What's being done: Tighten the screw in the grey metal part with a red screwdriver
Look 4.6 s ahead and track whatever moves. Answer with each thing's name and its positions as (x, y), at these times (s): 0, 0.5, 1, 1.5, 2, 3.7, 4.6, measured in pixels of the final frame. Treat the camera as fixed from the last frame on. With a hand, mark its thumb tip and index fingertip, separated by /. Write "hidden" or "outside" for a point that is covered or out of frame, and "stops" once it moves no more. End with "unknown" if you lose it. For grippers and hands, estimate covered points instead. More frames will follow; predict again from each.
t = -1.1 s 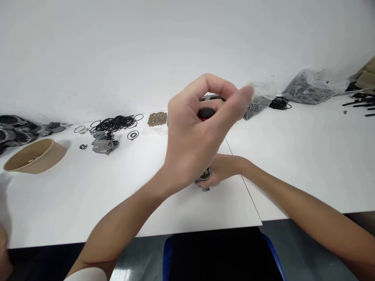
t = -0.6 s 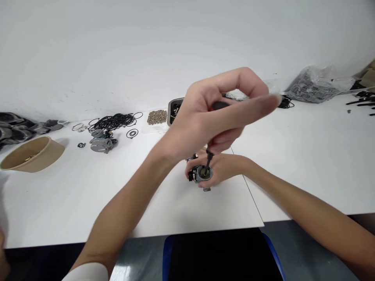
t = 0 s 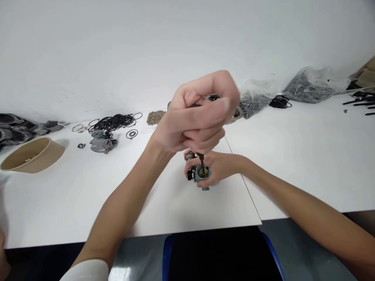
red and black screwdriver: (200, 144) (199, 118) (208, 143) (203, 152) hidden (109, 103) (169, 146)
left hand: (244, 105)/(219, 117) (242, 82)/(229, 94) (267, 110)/(259, 108) (254, 102)/(244, 108) unknown
right hand: (200, 185)/(187, 176) (200, 185)/(188, 177) (201, 185)/(187, 177) (201, 186)/(188, 178) (199, 191)/(187, 168) (293, 124)/(296, 112) (224, 132)/(223, 130)

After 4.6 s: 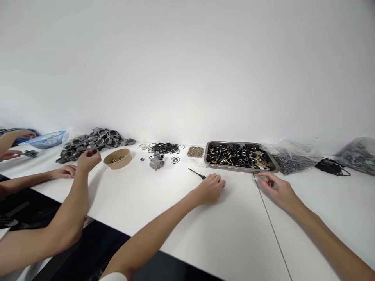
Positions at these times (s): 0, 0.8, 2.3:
grey metal carburetor body: (156, 162) (157, 159) (229, 194)
left hand: (217, 190)/(222, 188) (163, 164)/(154, 156) (225, 204)/(230, 170)
right hand: (259, 180)/(258, 177) (259, 181)/(255, 180) (235, 189)/(228, 187)

